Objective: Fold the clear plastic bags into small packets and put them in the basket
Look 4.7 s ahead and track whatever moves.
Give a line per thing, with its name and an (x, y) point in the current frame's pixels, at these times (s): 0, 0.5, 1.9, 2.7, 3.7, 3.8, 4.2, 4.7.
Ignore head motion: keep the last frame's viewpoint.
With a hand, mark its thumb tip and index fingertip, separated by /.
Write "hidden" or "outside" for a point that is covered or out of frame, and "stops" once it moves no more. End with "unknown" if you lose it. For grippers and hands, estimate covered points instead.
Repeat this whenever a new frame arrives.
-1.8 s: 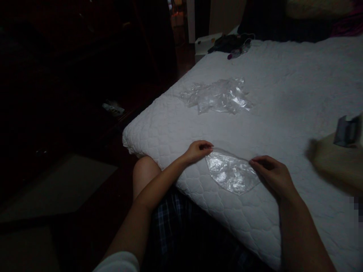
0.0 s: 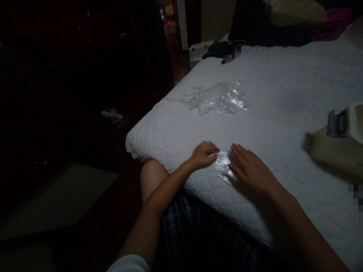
clear plastic bag: (228, 166) (234, 170) (238, 173) stops
left hand: (216, 155)/(218, 153) (216, 155)/(218, 154) (219, 159)/(212, 161) (217, 164)/(211, 158) (222, 169)/(220, 157) (221, 169)/(220, 157) (219, 166)/(218, 161) (218, 164)/(218, 159)
right hand: (230, 165)/(229, 149) (239, 176)/(241, 158) (252, 170)/(260, 164) (257, 173)/(259, 171) (258, 175)/(263, 176) (258, 175)/(263, 176) (264, 175)/(262, 171) (256, 177)/(259, 176)

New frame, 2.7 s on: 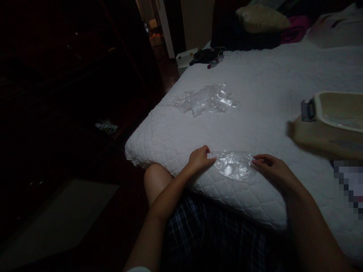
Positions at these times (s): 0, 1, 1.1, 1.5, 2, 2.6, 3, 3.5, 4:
clear plastic bag: (234, 165) (238, 165) (238, 165) (237, 165) (237, 165) (240, 169) (240, 168) (238, 170) (237, 169)
left hand: (215, 159)/(209, 154) (220, 163)/(217, 152) (219, 162)/(217, 152) (217, 160)/(216, 156) (216, 159)/(215, 155) (214, 160)/(218, 162) (218, 162)/(220, 164) (214, 169)/(222, 159) (214, 175)/(219, 169)
right hand: (251, 161)/(253, 160) (252, 163)/(256, 163) (252, 163)/(256, 164) (257, 162)/(255, 160) (251, 165)/(253, 164) (261, 168)/(258, 164) (224, 177)/(227, 157) (217, 183)/(223, 164) (222, 181)/(224, 163)

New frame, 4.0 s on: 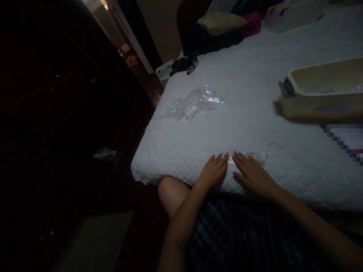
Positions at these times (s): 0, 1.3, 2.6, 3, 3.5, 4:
left hand: (225, 170)/(228, 162) (228, 172)/(232, 161) (228, 172)/(230, 159) (236, 180)/(236, 166) (227, 166)/(234, 162) (232, 168)/(235, 164)
right hand: (234, 174)/(230, 156) (250, 174)/(249, 156) (269, 164)/(278, 144) (246, 168)/(238, 158) (252, 170)/(241, 166) (251, 171)/(243, 160)

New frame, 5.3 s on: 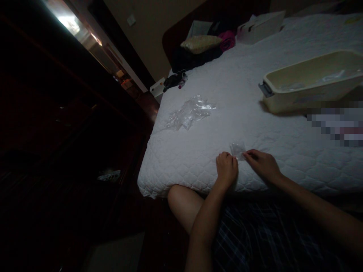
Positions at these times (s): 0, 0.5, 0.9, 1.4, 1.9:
left hand: (234, 158)/(233, 159) (234, 158)/(232, 160) (234, 158)/(230, 159) (238, 159)/(237, 151) (238, 160)/(236, 151)
right hand: (244, 154)/(244, 156) (242, 154)/(245, 153) (242, 155)/(245, 155) (243, 154)/(244, 155) (241, 165)/(234, 155)

